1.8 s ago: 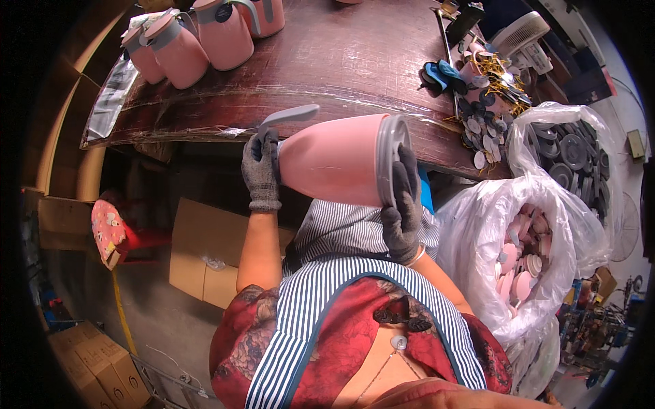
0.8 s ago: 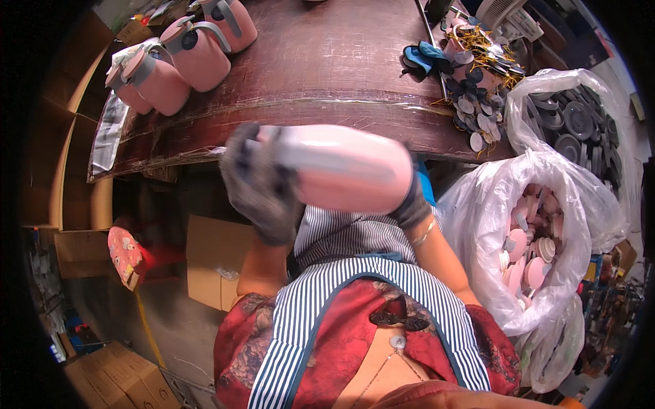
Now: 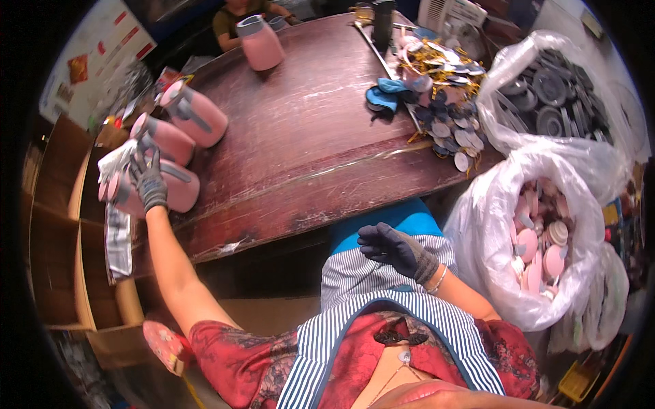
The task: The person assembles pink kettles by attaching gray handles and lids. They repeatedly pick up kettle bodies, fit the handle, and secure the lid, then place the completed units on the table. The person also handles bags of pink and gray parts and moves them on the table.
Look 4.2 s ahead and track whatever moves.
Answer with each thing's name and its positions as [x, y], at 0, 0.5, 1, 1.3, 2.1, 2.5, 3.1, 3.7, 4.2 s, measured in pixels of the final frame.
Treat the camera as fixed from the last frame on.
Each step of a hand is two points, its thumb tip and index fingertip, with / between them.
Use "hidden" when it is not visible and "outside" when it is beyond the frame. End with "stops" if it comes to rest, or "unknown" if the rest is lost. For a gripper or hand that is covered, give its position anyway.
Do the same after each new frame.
pink kettle with gray handle: [261, 45] [261, 45] [264, 48] [276, 43] [352, 149] [375, 180] [383, 276] [401, 260] [388, 282]
pink kettle lid: hidden hidden hidden hidden hidden [507, 204] [441, 250] [440, 229] hidden
left hand: [155, 172]/[156, 147] [305, 128]/[301, 111] [261, 22]/[255, 14] [273, 46]/[275, 35] [292, 117]/[288, 99] [343, 185]/[330, 174] [359, 258]/[353, 241] [405, 263]/[399, 243] [401, 260]/[395, 234]
right hand: [385, 225]/[365, 232] [410, 226]/[393, 223] [393, 199]/[391, 182] [387, 197]/[389, 179] [521, 249]/[533, 226] [529, 217]/[540, 187] [432, 291]/[405, 260] [436, 234]/[417, 218] [437, 302]/[408, 280]

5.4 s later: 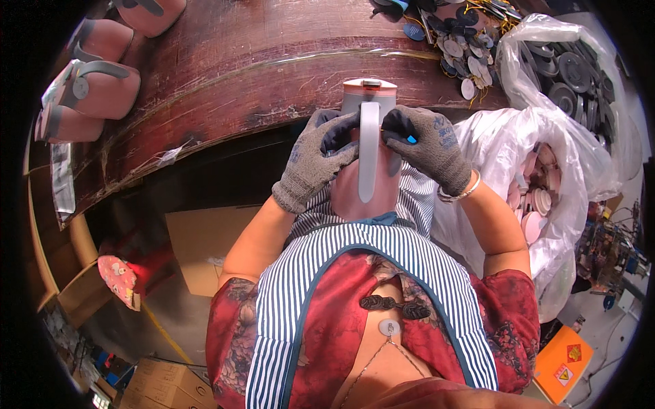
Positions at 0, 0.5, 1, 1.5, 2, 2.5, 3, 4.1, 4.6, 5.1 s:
pink kettle with gray handle: [366, 153] [365, 156] [365, 148] [365, 148] [365, 148] [377, 147] [256, 170] [305, 183] [225, 127] [106, 114]
pink kettle lid: [369, 85] [370, 85] [372, 78] [372, 78] [372, 78] [392, 85] hidden [185, 303] hidden hidden
round gray kettle base: hidden hidden hidden hidden hidden [498, 61] [362, 73] [415, 190] hidden hidden
round blue tag with gold string: [394, 137] [383, 147] [396, 106] [352, 110] [375, 120] [391, 127] [207, 161] [309, 314] [175, 134] [120, 115]
left hand: [355, 149]/[355, 118] [343, 139]/[348, 125] [310, 104]/[337, 84] [336, 113]/[368, 110] [314, 97]/[317, 60] [381, 123]/[394, 100] [195, 160]/[186, 152] [262, 258]/[209, 257] [165, 111]/[149, 88] [87, 99]/[82, 66]
right hand: [385, 139]/[391, 125] [382, 163]/[396, 124] [408, 110]/[414, 87] [373, 137]/[390, 87] [536, 77]/[546, 70] [525, 72]/[533, 47] [360, 105]/[358, 69] [402, 187]/[371, 138] [367, 122]/[328, 132] [409, 188]/[421, 164]

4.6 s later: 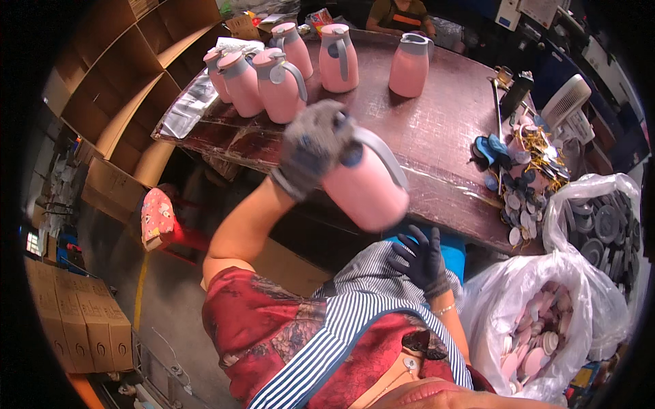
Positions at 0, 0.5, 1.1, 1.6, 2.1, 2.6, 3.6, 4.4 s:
pink kettle with gray handle: [360, 178] [274, 109] [288, 112] stops
round blue tag with gold string: [350, 154] [310, 118] [279, 92] stops
white bag of pink lids: [530, 327] [530, 327] [514, 328] [505, 329] [510, 328] [526, 335] [528, 346] [518, 361]
left hand: [342, 141]/[345, 122] [270, 85]/[284, 61] [470, 260]/[499, 256] [484, 243]/[507, 229] [457, 227]/[482, 221] [454, 229]/[479, 224] unknown
right hand: [437, 230]/[408, 229] [444, 293]/[460, 279] [494, 327]/[512, 314] [490, 324]/[510, 315] [491, 339]/[505, 332] [498, 358]/[512, 350] [493, 380]/[502, 383] [512, 392]/[523, 389]

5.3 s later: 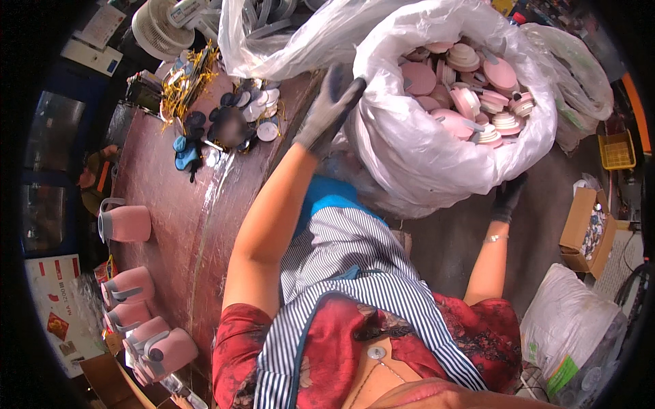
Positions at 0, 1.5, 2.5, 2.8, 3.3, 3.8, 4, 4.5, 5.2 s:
white bag of pink lids: [453, 102] [460, 114] [450, 77] [459, 82] [470, 79] [470, 79] [470, 79] [469, 87] [475, 119]
clear bag of gray bases: [287, 31] [287, 31] [344, 12] [343, 12] [307, 15] [301, 29] stops
left hand: [359, 88]/[335, 66] [395, 123]/[393, 120] [352, 45]/[354, 28] [342, 44]/[349, 40] [296, 52]/[303, 44] [299, 96]/[310, 91] [298, 90]/[307, 73] [326, 94]/[327, 57] [402, 87]/[408, 68]
right hand: [504, 166]/[514, 165] [506, 128]/[509, 125] [482, 69]/[488, 37] [461, 0]/outside [413, 4]/[427, 3] [402, 33]/[409, 37] [388, 22]/[404, 26] [392, 68]/[414, 73] [531, 172]/[528, 167]

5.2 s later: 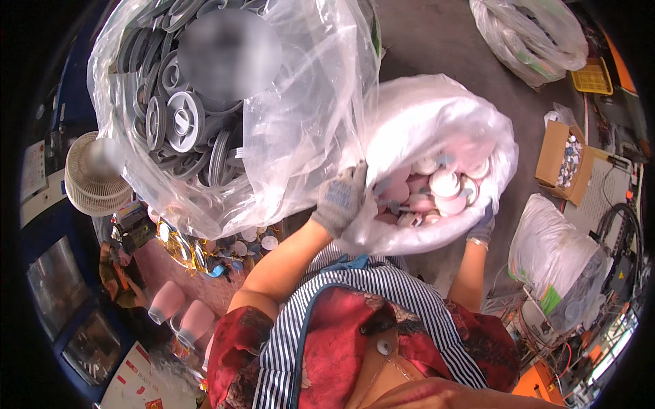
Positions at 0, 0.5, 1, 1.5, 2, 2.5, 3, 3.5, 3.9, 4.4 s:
white bag of pink lids: [428, 169] [421, 167] [423, 154] [433, 142] [426, 133] [418, 146] [412, 150] [418, 155] [406, 158] [392, 181]
left hand: [359, 192]/[359, 162] [336, 199]/[330, 172] [337, 207]/[330, 177] [359, 204]/[348, 184] [343, 148]/[343, 130] [348, 199]/[347, 193] [332, 183]/[334, 176] [360, 229]/[378, 211] [268, 275]/[257, 263] [277, 297]/[260, 290]
right hand: [485, 191]/[483, 180] [484, 182]/[488, 167] [497, 130]/[495, 118] [503, 87]/[505, 87] [500, 96]/[508, 88] [493, 115]/[499, 111] [473, 102]/[482, 106] [490, 174]/[510, 160] [379, 231]/[375, 207] [405, 264]/[414, 261]

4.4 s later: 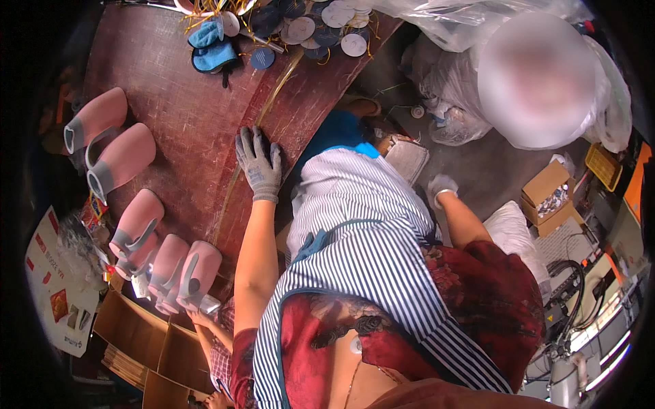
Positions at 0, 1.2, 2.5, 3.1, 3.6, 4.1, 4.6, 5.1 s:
pink kettle with gray handle: [123, 161] [123, 161] [145, 147] [202, 148] [328, 146] [350, 167] [347, 155] [347, 154]
pink kettle lid: hidden hidden hidden [538, 117] [522, 84] [368, 220] [352, 178] [357, 171]
left hand: [276, 146]/[255, 126] [284, 154]/[263, 135] [107, 200]/[109, 180] [196, 197]/[177, 189] [297, 195]/[282, 183] [342, 190]/[320, 182] [341, 179]/[321, 164] [346, 175]/[328, 153]
right hand: [429, 181]/[435, 183] [402, 98]/[404, 91] [302, 114]/[283, 108] [407, 132]/[397, 124] [514, 80]/[527, 61] [367, 156]/[336, 153] [366, 167]/[318, 126] [370, 163]/[323, 143]

